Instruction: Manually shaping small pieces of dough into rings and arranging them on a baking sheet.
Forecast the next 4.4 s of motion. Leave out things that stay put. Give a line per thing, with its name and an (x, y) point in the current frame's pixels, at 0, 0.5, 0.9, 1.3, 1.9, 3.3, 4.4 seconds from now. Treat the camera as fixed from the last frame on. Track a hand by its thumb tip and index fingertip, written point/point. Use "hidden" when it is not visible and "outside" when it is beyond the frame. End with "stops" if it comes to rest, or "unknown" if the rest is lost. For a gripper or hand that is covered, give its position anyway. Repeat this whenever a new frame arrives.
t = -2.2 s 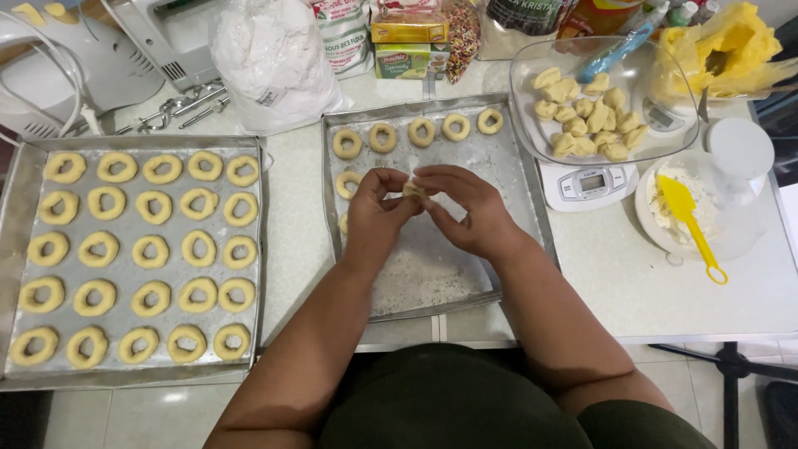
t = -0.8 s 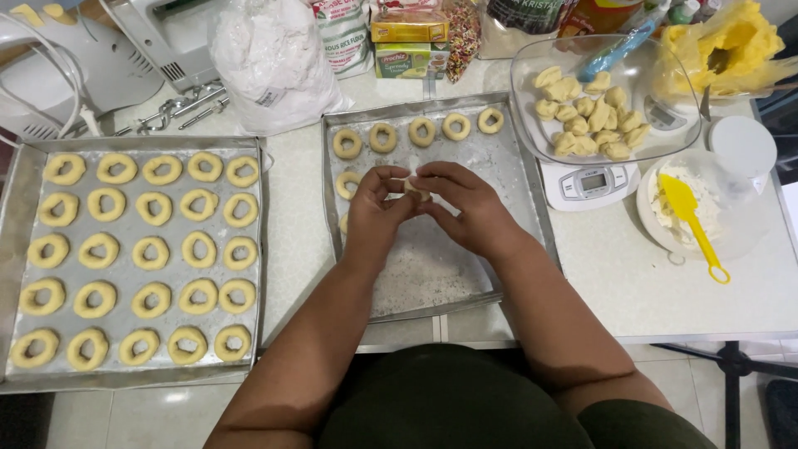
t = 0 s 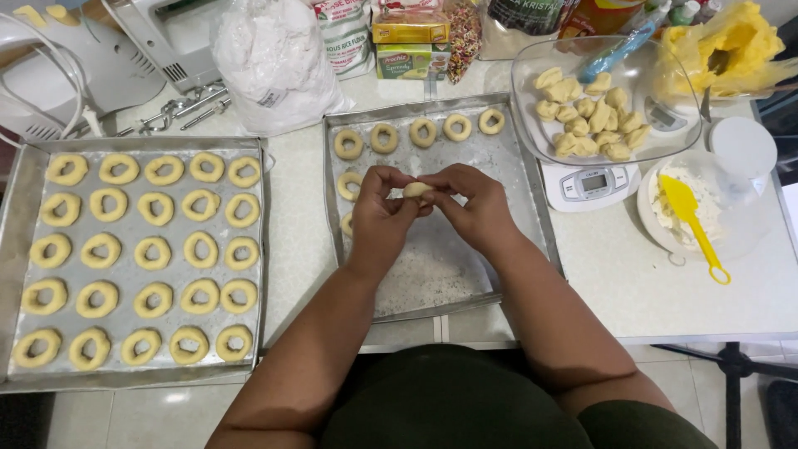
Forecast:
left hand: (414, 198)/(407, 182) (411, 189)/(405, 184) (429, 197)/(410, 188) (414, 185)/(418, 181) (408, 180)/(418, 184) (413, 183)/(430, 185) (427, 187)/(439, 176)
right hand: (428, 190)/(422, 179) (420, 196)/(414, 181) (433, 180)/(426, 177) (439, 184)/(428, 186) (438, 185)/(429, 190) (434, 191)/(435, 191) (437, 188)/(436, 189)

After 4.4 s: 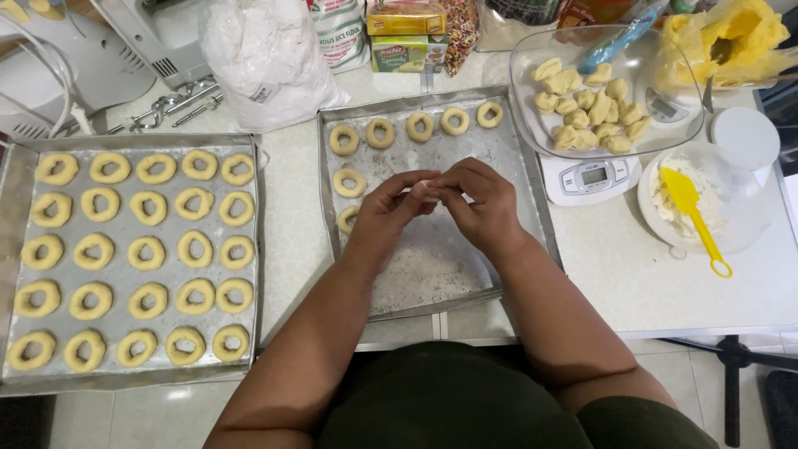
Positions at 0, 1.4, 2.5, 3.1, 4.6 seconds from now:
left hand: (424, 182)/(435, 171) (430, 191)/(427, 165) (432, 194)/(423, 158) (418, 183)/(418, 173) (421, 186)/(422, 193)
right hand: (434, 183)/(433, 184) (443, 162)/(425, 175) (438, 167)/(427, 181) (422, 194)/(430, 151) (429, 192)/(428, 197)

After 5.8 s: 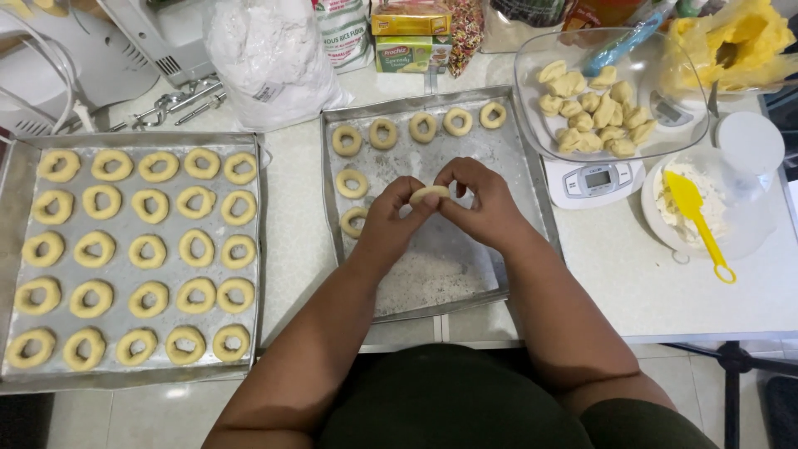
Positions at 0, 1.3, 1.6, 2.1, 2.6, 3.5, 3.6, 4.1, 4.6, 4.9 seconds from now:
left hand: (435, 195)/(429, 203) (422, 185)/(422, 199) (436, 197)/(427, 211) (437, 196)/(429, 202) (434, 194)/(429, 197) (436, 195)/(426, 185) (427, 190)/(422, 193) (423, 187)/(424, 196) (418, 185)/(418, 193) (437, 197)/(427, 174)
right hand: (437, 196)/(436, 189) (431, 208)/(435, 195) (437, 192)/(438, 190) (439, 180)/(437, 189) (431, 193)/(433, 189) (434, 204)/(438, 184) (435, 203)/(440, 183) (434, 201)/(437, 164) (434, 200)/(437, 176) (442, 181)/(439, 178)

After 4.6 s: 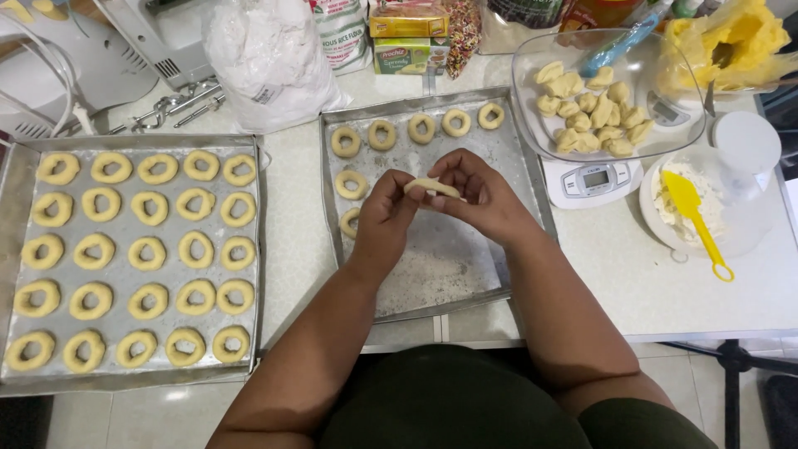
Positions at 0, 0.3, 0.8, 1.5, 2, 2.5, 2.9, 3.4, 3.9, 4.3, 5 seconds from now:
pale yellow dough piece: (431, 188) (434, 197) (439, 200) (421, 188) (425, 189) (432, 192) (437, 185) (436, 195) (429, 192) (436, 189) (381, 171)
left hand: (417, 185)/(417, 193) (435, 197)/(426, 174) (439, 200)/(442, 190) (406, 180)/(409, 178) (407, 179)/(414, 184) (404, 176)/(412, 185) (430, 193)/(421, 193) (426, 188)/(425, 188) (407, 180)/(413, 181) (355, 171)/(358, 163) (343, 177)/(337, 164)
right hand: (433, 201)/(436, 176) (440, 181)/(438, 178) (443, 178)/(440, 165) (430, 206)/(433, 193) (432, 213)/(433, 181) (429, 217)/(429, 182) (436, 189)/(439, 177) (435, 197)/(436, 187) (439, 182)/(439, 167) (439, 178)/(439, 170) (395, 180)/(392, 176)

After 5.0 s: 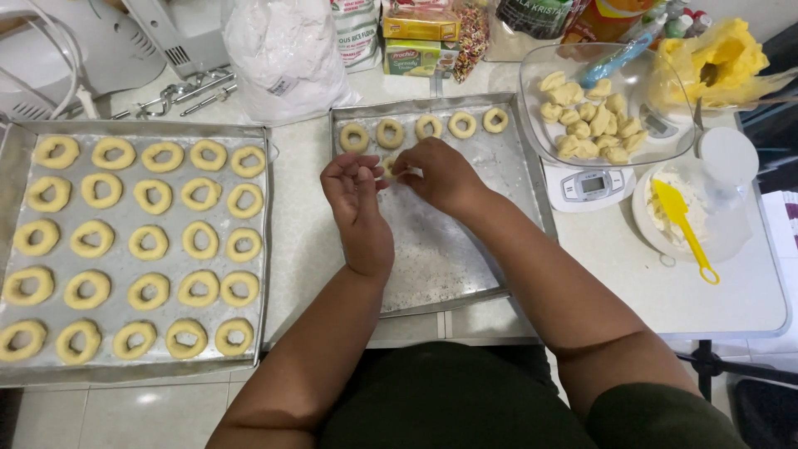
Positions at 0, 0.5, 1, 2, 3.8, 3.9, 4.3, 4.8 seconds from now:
pale yellow dough piece: (550, 112) (550, 112) (550, 112) (439, 178) (420, 186) (420, 186) (439, 182) (422, 184)
left hand: (359, 171)/(352, 157) (364, 172)/(363, 159) (435, 192)/(442, 204) (421, 176)/(439, 165) (421, 184)/(418, 175) (419, 184)/(415, 176) (440, 186)/(432, 177) (420, 187)/(427, 176)
right hand: (401, 178)/(398, 174) (536, 81)/(532, 89) (589, 80)/(574, 50) (443, 182)/(442, 164) (425, 199)/(425, 182) (425, 196)/(425, 183) (443, 175)/(442, 165) (436, 185)/(432, 186)

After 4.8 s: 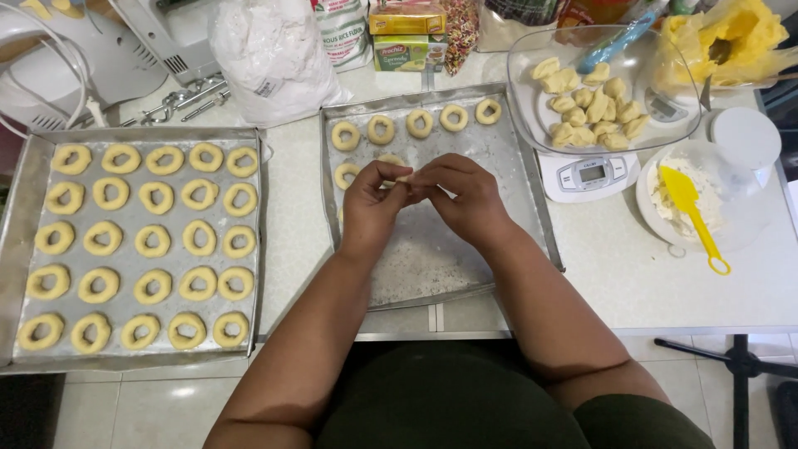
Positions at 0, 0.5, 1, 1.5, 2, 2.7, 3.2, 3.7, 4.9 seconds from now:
left hand: (406, 182)/(412, 170) (403, 175)/(403, 167) (407, 171)/(416, 162) (411, 175)/(410, 173) (413, 181)/(402, 172) (415, 184)/(406, 170) (412, 181)/(398, 161) (404, 173)/(393, 160) (398, 168)/(395, 162)
right hand: (421, 179)/(416, 179) (414, 184)/(410, 170) (434, 165)/(425, 162) (425, 179)/(421, 179) (419, 183)/(420, 171) (428, 174)/(424, 176) (426, 173)/(418, 174) (420, 179)/(414, 166) (419, 185)/(415, 165)

